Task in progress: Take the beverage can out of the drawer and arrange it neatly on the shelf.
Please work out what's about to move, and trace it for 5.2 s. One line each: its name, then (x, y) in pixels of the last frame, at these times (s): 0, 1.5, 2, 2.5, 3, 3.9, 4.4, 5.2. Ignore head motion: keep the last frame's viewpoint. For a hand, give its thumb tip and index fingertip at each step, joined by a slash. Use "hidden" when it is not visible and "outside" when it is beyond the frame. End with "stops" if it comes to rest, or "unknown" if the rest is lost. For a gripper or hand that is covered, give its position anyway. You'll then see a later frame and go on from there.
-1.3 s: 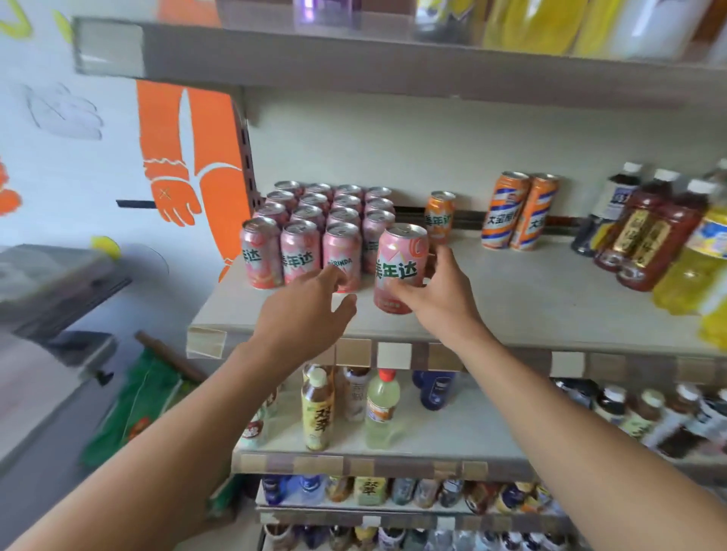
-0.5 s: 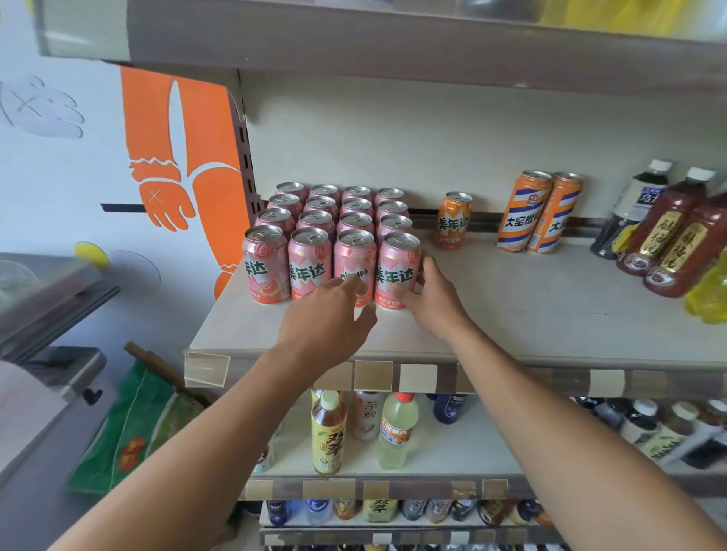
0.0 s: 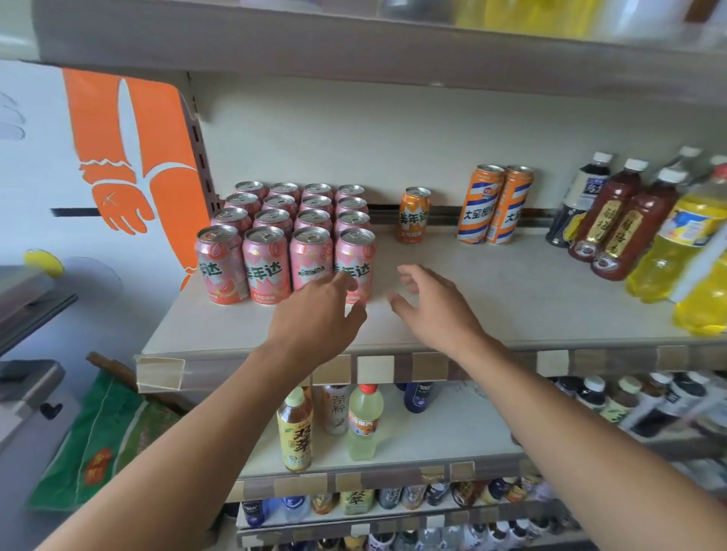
pink Mirinda can: hidden outside outside outside outside (373, 330) (226, 288) (212, 290)
left hand: (363, 295)/(355, 278) outside outside outside outside (307, 313)/(307, 305) (165, 326)/(168, 317) (175, 327)/(167, 347)
right hand: (389, 294)/(400, 265) outside outside outside outside (348, 360)/(371, 319) (205, 311)/(234, 280) (195, 314)/(221, 283)

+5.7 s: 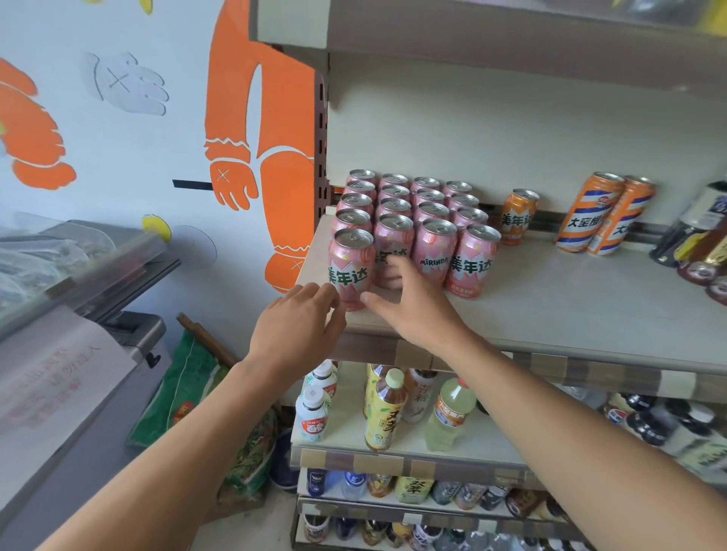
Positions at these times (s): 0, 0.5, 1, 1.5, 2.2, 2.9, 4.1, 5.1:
pink Mirinda can: outside outside outside outside outside outside outside (404, 277)
left hand: (343, 303)/(332, 307) (607, 351)/(588, 342) outside outside outside outside outside (356, 297)/(352, 288)
right hand: (366, 296)/(385, 262) (632, 366)/(637, 326) outside outside outside outside outside (383, 295)/(416, 263)

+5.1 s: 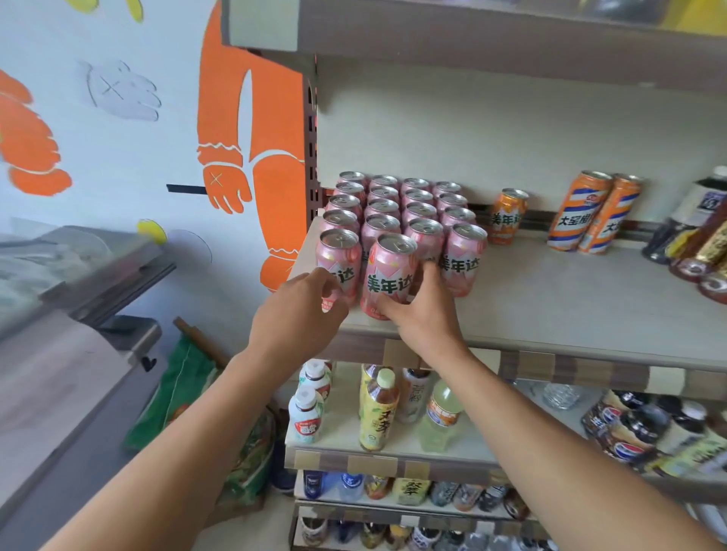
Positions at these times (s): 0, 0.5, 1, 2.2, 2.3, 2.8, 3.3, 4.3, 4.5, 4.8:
left hand: (341, 296)/(338, 287) (331, 291)/(325, 281) (347, 298)/(320, 259) (342, 296)/(316, 257) (342, 297)/(315, 258) (339, 279)/(322, 241) (601, 388)/(586, 350) outside outside outside
right hand: (368, 294)/(401, 262) (361, 292)/(391, 266) (364, 299)/(389, 277) (362, 296)/(387, 278) (361, 297)/(386, 279) (396, 299)/(421, 258) (617, 399)/(638, 366) outside outside outside

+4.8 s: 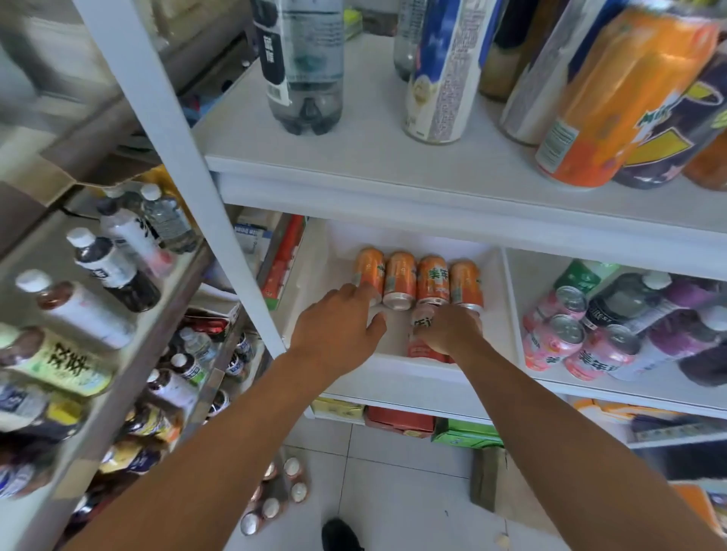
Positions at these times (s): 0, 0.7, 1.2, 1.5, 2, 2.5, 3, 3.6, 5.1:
pink Mirinda can: (426, 331) (405, 316) (242, 333) outside hidden hidden hidden hidden hidden
left hand: (384, 306)/(375, 284) (357, 295)/(348, 277) (250, 302)/(237, 282) outside unknown
right hand: (414, 326)/(432, 324) (392, 318)/(409, 293) (244, 351)/(249, 273) outside unknown

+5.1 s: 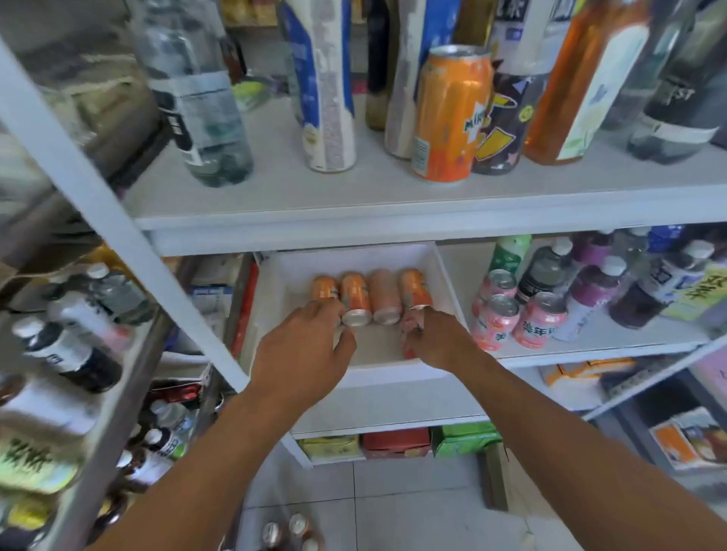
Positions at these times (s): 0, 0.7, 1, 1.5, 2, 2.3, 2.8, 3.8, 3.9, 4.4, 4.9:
pink Mirinda can: (413, 332) (410, 334) (403, 335) (362, 312) (164, 367) outside hidden hidden hidden hidden hidden
left hand: (353, 320)/(346, 300) (371, 318)/(363, 303) (357, 318)/(351, 305) (341, 307)/(327, 303) (192, 346)/(179, 324) outside unknown
right hand: (407, 331)/(407, 327) (400, 339)/(410, 324) (390, 343)/(404, 334) (348, 324)/(363, 296) (176, 395)/(193, 311) outside unknown

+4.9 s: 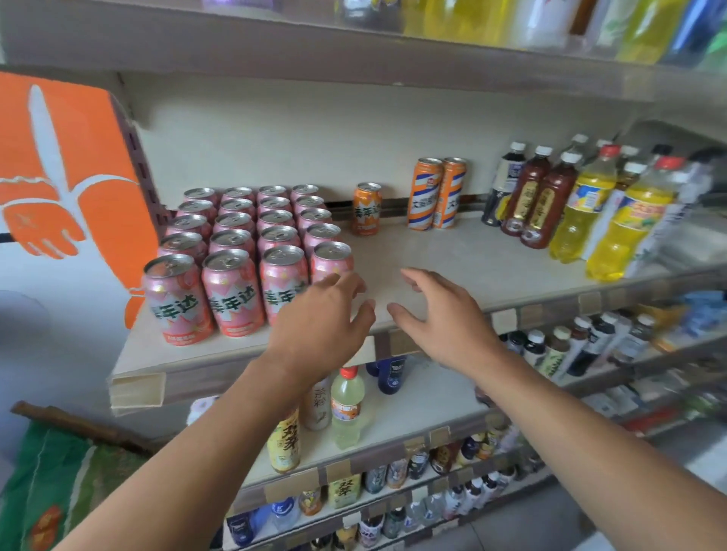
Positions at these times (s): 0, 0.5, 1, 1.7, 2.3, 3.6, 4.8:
orange Mirinda can: outside outside outside outside outside outside (405, 229)
left hand: (372, 293)/(365, 279) (659, 356)/(643, 337) outside outside outside outside (403, 257)/(386, 253)
right hand: (389, 304)/(402, 264) (671, 389)/(675, 355) outside outside outside outside (401, 242)/(417, 227)

